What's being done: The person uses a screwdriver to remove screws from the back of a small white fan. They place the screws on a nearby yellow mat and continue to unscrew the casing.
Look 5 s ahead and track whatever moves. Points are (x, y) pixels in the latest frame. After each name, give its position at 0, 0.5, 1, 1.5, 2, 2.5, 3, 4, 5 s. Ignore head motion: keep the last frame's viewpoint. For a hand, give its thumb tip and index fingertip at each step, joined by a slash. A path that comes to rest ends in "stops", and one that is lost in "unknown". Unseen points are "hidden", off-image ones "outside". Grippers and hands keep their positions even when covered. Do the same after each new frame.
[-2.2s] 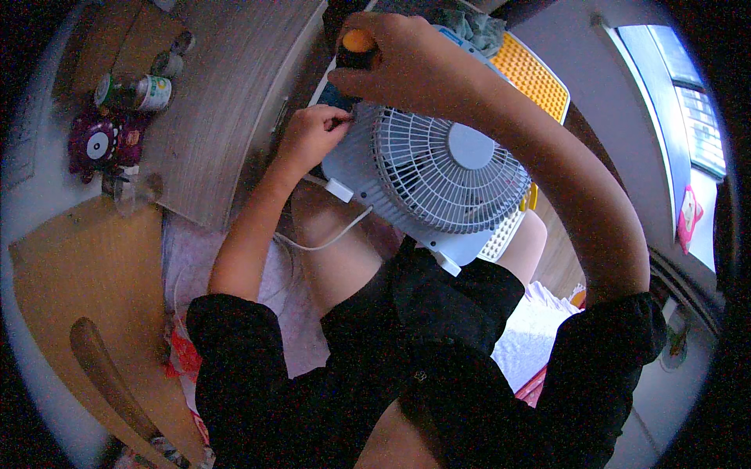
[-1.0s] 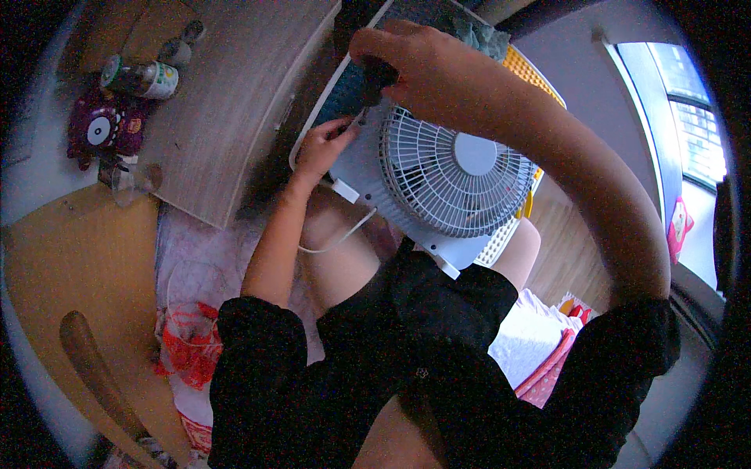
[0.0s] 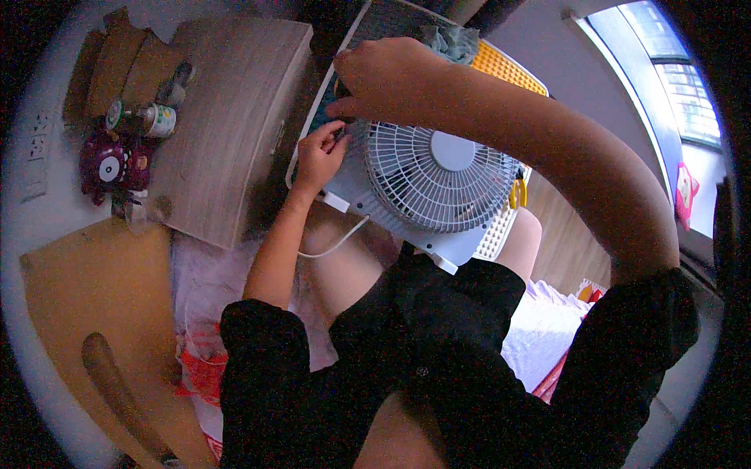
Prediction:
black and orange screwdriver: (343, 94) (348, 116) (349, 124) (331, 108) (335, 119) (348, 122) (343, 127) (344, 132) (346, 119)
left hand: (346, 138)/(342, 127) (335, 145)/(339, 128) (345, 148)/(341, 130) (347, 149)/(340, 130) (352, 156)/(341, 136) (356, 158)/(344, 134) stops
right hand: (348, 110)/(353, 83) (364, 114)/(349, 93) (358, 120)/(344, 104) (321, 125)/(324, 95) (348, 122)/(338, 95) (360, 122)/(353, 105) (357, 128)/(342, 99) (347, 129)/(342, 112) (352, 116)/(335, 89)

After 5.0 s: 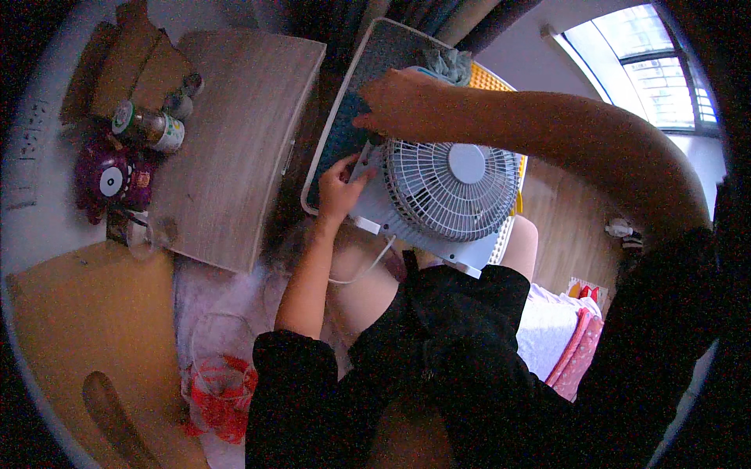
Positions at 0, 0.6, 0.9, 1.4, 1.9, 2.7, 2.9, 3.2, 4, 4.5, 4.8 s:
small white box fan: (444, 179) (443, 182) (443, 181) (438, 165) stops
black and orange screwdriver: (377, 138) (379, 146) (456, 190) (509, 227) (498, 232) (560, 286) (531, 316) (499, 321) (540, 285) (582, 323) (584, 314)
multicolored studded play table: (420, 138) (420, 138) (420, 138) (420, 138) (425, 132) (448, 151) stops
small silver screw: hidden hidden hidden hidden hidden (438, 300) (488, 321) (496, 316) (516, 304) (516, 277) (521, 274)
left hand: (371, 172)/(358, 156) (373, 171)/(356, 153) (372, 171)/(357, 155) (283, 177)/(275, 180) (283, 190)/(276, 185) (433, 289)/(451, 276) (490, 310)/(505, 301) (492, 318)/(506, 312) (515, 308)/(516, 298) (513, 280)/(516, 273) (517, 277)/(521, 271)
right hand: (383, 135)/(365, 109) (385, 151)/(380, 128) (419, 142)/(413, 124) (502, 237)/(502, 240) (485, 236)/(488, 229) (540, 298)/(542, 294) (517, 328)/(527, 313) (499, 329)/(509, 317) (522, 307)/(522, 294) (587, 338)/(592, 318) (592, 331)/(595, 311)

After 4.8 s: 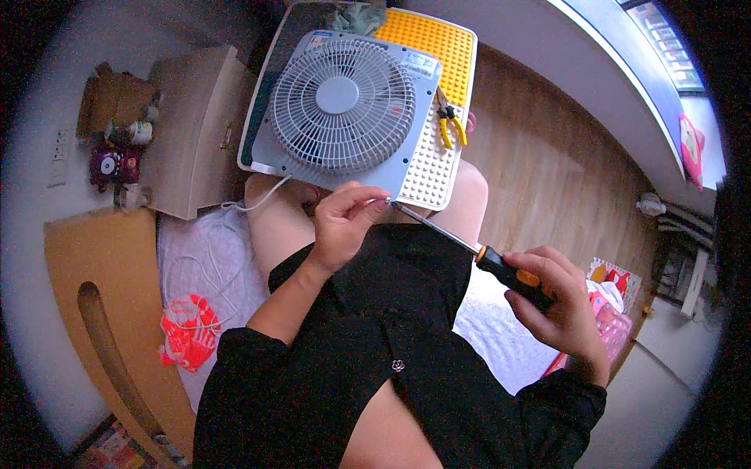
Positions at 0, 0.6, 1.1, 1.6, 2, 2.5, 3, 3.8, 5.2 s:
black and orange screwdriver: (493, 263) (491, 259) (492, 217) (482, 157) (488, 162) (472, 149) (451, 145) (432, 146) (431, 164)
small silver screw: (388, 200) (393, 207) (402, 197) (399, 157) (405, 158) hidden hidden hidden hidden
left hand: (383, 204)/(386, 195) (386, 209)/(387, 201) (396, 198)/(397, 188) (400, 163)/(398, 153) (408, 164)/(406, 151) (394, 230)/(397, 217) (401, 238)/(389, 196) (399, 235)/(388, 194) (392, 186)/(387, 181)
right hand: (516, 296)/(512, 258) (512, 297)/(509, 258) (504, 249)/(521, 207) (484, 178)/(493, 135) (491, 181)/(500, 140) (471, 168)/(476, 135) (457, 162)/(459, 134) (438, 163)/(434, 133) (437, 177)/(435, 159)

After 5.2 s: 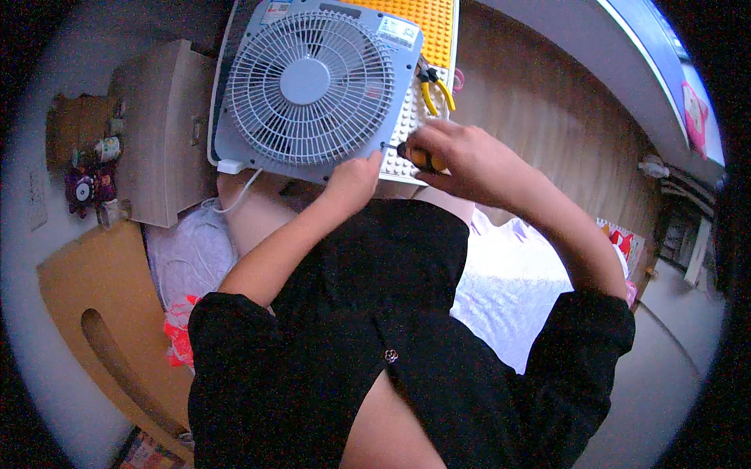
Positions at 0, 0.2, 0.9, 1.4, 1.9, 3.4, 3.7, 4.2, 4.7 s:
black and orange screwdriver: (417, 155) (415, 142) (387, 137) hidden hidden hidden (399, 140) hidden hidden
left hand: (378, 168)/(373, 163) (378, 166)/(372, 160) (379, 161)/(374, 134) (377, 161)/(376, 126) (379, 157)/(375, 124) (381, 142)/(374, 140) (384, 143)/(382, 132) (384, 148)/(381, 133) (388, 148)/(382, 139)
right hand: (424, 170)/(421, 149) (406, 145)/(418, 119) (402, 133)/(393, 104) (407, 136)/(405, 111) (399, 144)/(400, 110) (402, 147)/(401, 127) (397, 149)/(420, 123) (404, 154)/(400, 134) (411, 149)/(399, 134)

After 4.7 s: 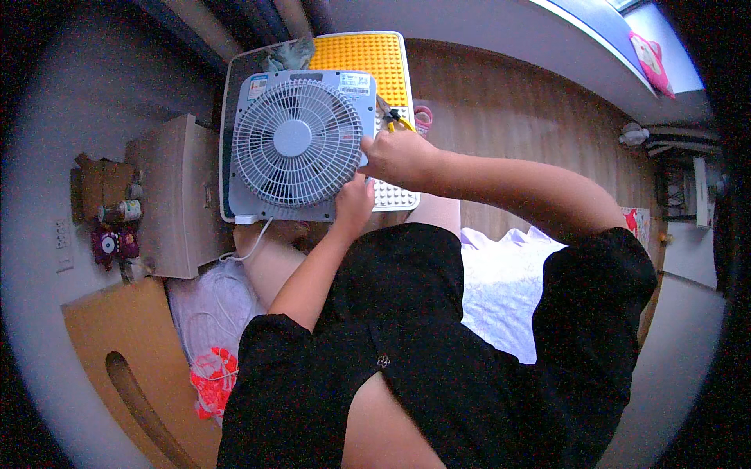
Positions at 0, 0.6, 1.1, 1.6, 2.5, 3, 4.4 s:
small white box fan: (298, 145) (298, 145) (298, 147) (297, 144) (299, 152) (299, 157) (323, 175)
black and orange screwdriver: hidden hidden (371, 171) (373, 168) (412, 122) (433, 96) (396, 116)
yellow-handled pliers: (393, 116) (393, 116) (393, 116) (393, 116) (398, 124) (415, 95) (386, 58)
left hand: (371, 184)/(365, 178) (368, 181)/(365, 175) (368, 185)/(364, 174) (368, 185)/(363, 172) (379, 169)/(398, 172) (364, 176)/(371, 179) (337, 250)/(334, 264)
right hand: (383, 173)/(372, 164) (380, 172)/(376, 155) (384, 167)/(378, 155) (383, 168)/(385, 156) (410, 135)/(420, 126) (429, 108)/(433, 103) (391, 139)/(390, 124)

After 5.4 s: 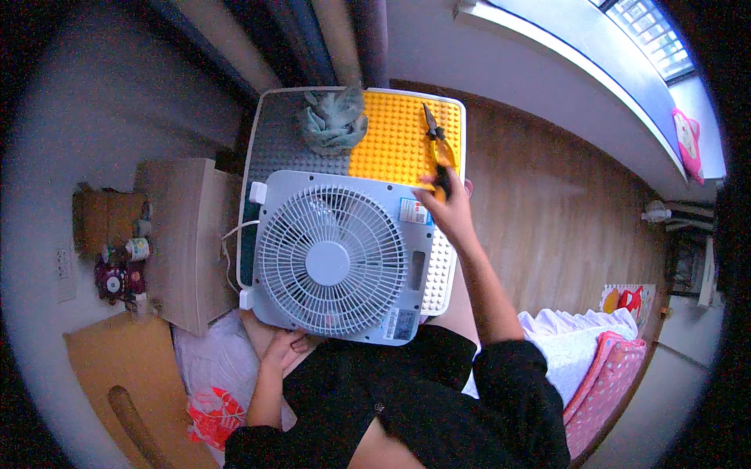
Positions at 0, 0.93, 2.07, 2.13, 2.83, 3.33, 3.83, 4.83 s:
black and orange screwdriver: (441, 178) (491, 211) (467, 266) (466, 268) (458, 270) (491, 251) (512, 243) (496, 239)
small silver screw: hidden hidden hidden hidden (378, 195) (386, 195) (402, 211) (400, 222)
left hand: (302, 328)/(299, 322) (298, 285)/(311, 278) (360, 178)/(361, 193) (359, 178)/(360, 194) (367, 184)/(381, 193) (376, 191)/(387, 189) (394, 209)/(398, 203) (391, 226)/(395, 214)
right hand: (417, 193)/(427, 173) (474, 226)/(481, 216) (492, 315)/(485, 282) (491, 316)/(482, 285) (484, 320)/(475, 285) (500, 315)/(503, 271) (568, 262)/(549, 236) (551, 260)/(535, 235)

